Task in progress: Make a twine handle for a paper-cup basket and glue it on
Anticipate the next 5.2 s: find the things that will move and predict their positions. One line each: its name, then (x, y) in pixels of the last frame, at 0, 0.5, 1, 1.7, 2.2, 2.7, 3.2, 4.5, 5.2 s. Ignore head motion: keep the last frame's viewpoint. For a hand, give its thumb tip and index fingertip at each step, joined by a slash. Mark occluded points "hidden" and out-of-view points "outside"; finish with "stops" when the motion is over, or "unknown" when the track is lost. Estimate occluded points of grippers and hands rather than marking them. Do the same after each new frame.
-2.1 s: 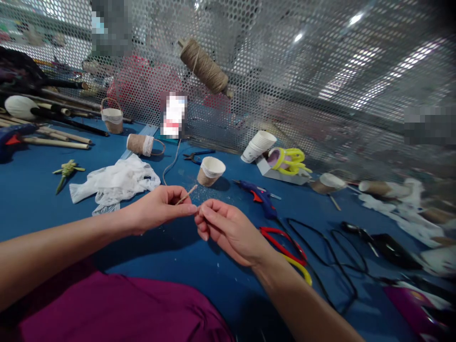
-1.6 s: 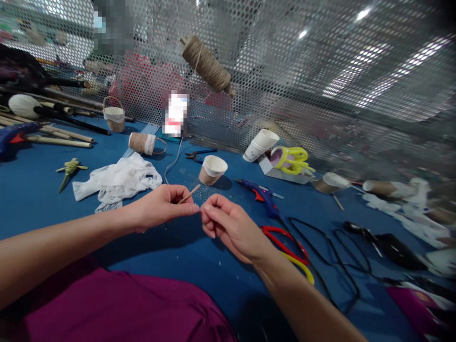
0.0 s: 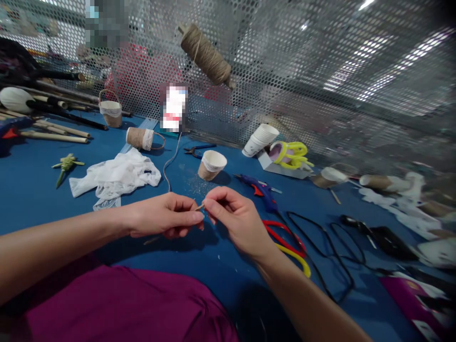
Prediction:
short piece of jute twine: (191, 211) (191, 211) (190, 213) (190, 202) (193, 200) (192, 201) (211, 186) (200, 197) (198, 199)
left hand: (206, 215)/(200, 228) (204, 215)/(199, 226) (203, 210)/(203, 226) (200, 199)/(200, 216) (201, 199)/(200, 215) (200, 204)/(203, 213) (189, 196)/(189, 204) (195, 200)/(181, 207) (192, 203)/(190, 211)
right hand: (203, 200)/(207, 207) (202, 200)/(205, 204) (206, 198)/(207, 202) (212, 192)/(210, 178) (221, 185)/(212, 184) (203, 194)/(197, 198) (231, 178)/(238, 163) (206, 197)/(210, 204) (203, 197)/(206, 202)

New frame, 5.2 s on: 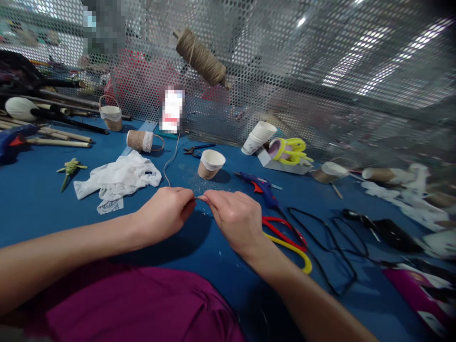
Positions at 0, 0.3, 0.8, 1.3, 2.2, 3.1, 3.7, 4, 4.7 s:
short piece of jute twine: (198, 198) (204, 191) (208, 190) (209, 189) (208, 178) (205, 183) (201, 171) (201, 173) (206, 177)
left hand: (192, 201)/(190, 209) (191, 199)/(189, 205) (202, 209)/(191, 215) (207, 218)/(197, 222) (202, 208)/(193, 214) (198, 202)/(193, 204) (194, 184)/(190, 190) (192, 181)/(188, 189) (192, 187)/(193, 199)
right hand: (202, 195)/(206, 200) (210, 190)/(214, 190) (210, 190)/(214, 186) (215, 187)/(214, 188) (221, 183)/(220, 181) (215, 189)/(211, 190) (217, 191)/(209, 183) (224, 184)/(210, 186) (221, 185)/(217, 193)

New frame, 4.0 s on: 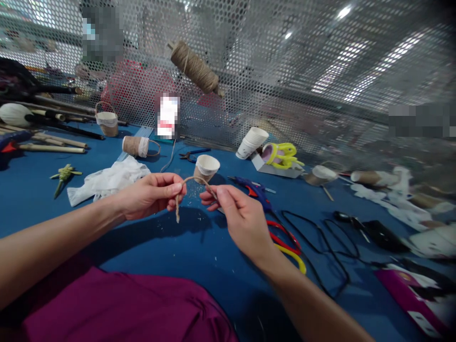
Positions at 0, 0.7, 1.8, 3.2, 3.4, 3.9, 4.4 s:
short piece of jute twine: (195, 178) (200, 182) (201, 168) (203, 187) (205, 186) (203, 183) (203, 180)
left hand: (186, 186)/(183, 193) (186, 192)/(187, 204) (183, 190)/(184, 196) (192, 204)/(191, 209) (192, 203)/(192, 208) (190, 200)/(189, 206) (190, 197)/(188, 200)
right hand: (217, 189)/(204, 191) (214, 190)/(211, 198) (230, 182)/(222, 199) (219, 190)/(215, 206) (221, 190)/(218, 207) (221, 191)/(220, 205) (218, 193)/(218, 207)

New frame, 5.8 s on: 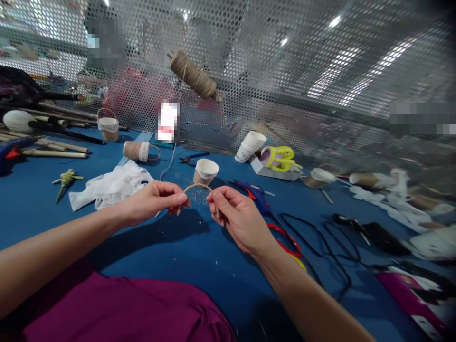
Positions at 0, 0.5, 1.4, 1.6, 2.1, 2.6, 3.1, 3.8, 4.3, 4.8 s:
short piece of jute twine: (197, 185) (197, 183) (198, 179) (198, 182) (203, 193) (204, 192) (202, 189) (229, 162) (230, 165) (219, 146)
left hand: (190, 199)/(184, 210) (189, 200)/(184, 203) (188, 191)/(183, 197) (188, 200)/(182, 203) (196, 227)/(188, 224) (197, 225)/(188, 224) (189, 211)/(189, 212) (198, 242)/(197, 207) (208, 210)/(201, 203) (211, 154)/(211, 155)
right hand: (212, 190)/(208, 200) (206, 199)/(207, 203) (207, 195)/(207, 198) (205, 197)/(204, 198) (202, 204)/(203, 211) (200, 203)/(201, 211) (206, 198)/(206, 204) (236, 177)/(234, 186) (239, 180)/(237, 183) (221, 154)/(222, 159)

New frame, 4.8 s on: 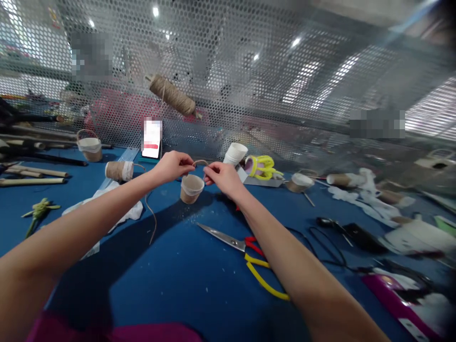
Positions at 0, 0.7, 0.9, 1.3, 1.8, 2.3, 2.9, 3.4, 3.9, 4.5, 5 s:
short piece of jute twine: (201, 161) (197, 166) (196, 168) (195, 168) (192, 170) (182, 199) (182, 204) (183, 204) (183, 205) (187, 204) (203, 205)
paper cup wrapped in twine and lace: (191, 189) (191, 189) (191, 189) (191, 189) (188, 196) (180, 223) stops
left hand: (194, 169)/(194, 170) (190, 174)/(190, 175) (189, 175)/(189, 177) (188, 176)/(188, 177) (189, 204)/(190, 183) (179, 239)/(188, 207) (177, 242)/(189, 207) (179, 248)/(187, 214) (180, 248)/(188, 214) (180, 248)/(187, 216) (177, 246)/(186, 216)
right hand: (203, 168)/(205, 174) (203, 174)/(204, 178) (202, 175)/(202, 178) (201, 175)/(201, 178) (199, 181)/(198, 184) (192, 215)/(196, 223) (191, 216)/(195, 225) (175, 207)/(176, 213) (174, 207)/(175, 216) (178, 206)/(177, 215) (235, 200)/(239, 202)

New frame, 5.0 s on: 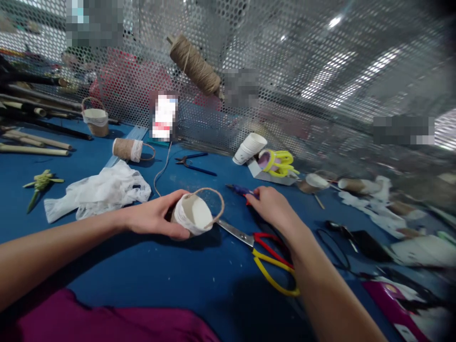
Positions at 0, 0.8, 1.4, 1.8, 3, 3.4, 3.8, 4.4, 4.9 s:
short piece of jute twine: (221, 197) (221, 191) (225, 191) (225, 193) (227, 199) (229, 203) (228, 203) (229, 198) (232, 205)
blue hot glue gun: (249, 194) (251, 194) (266, 209) (265, 214) (264, 215) (261, 216) (263, 216) (259, 209) (264, 214)
left hand: (191, 237)/(199, 206) (184, 237)/(199, 204) (183, 226)/(201, 196) (187, 224)/(198, 199) (185, 225)/(200, 200) (182, 225)/(201, 204) (182, 227)/(200, 202) (179, 232)/(200, 203) (181, 236)/(199, 204)
right hand: (247, 194)/(250, 196) (250, 200)/(252, 202) (244, 218)/(244, 223) (239, 221)/(243, 229) (239, 223)/(238, 232) (237, 224)/(236, 232) (239, 225)/(239, 232) stops

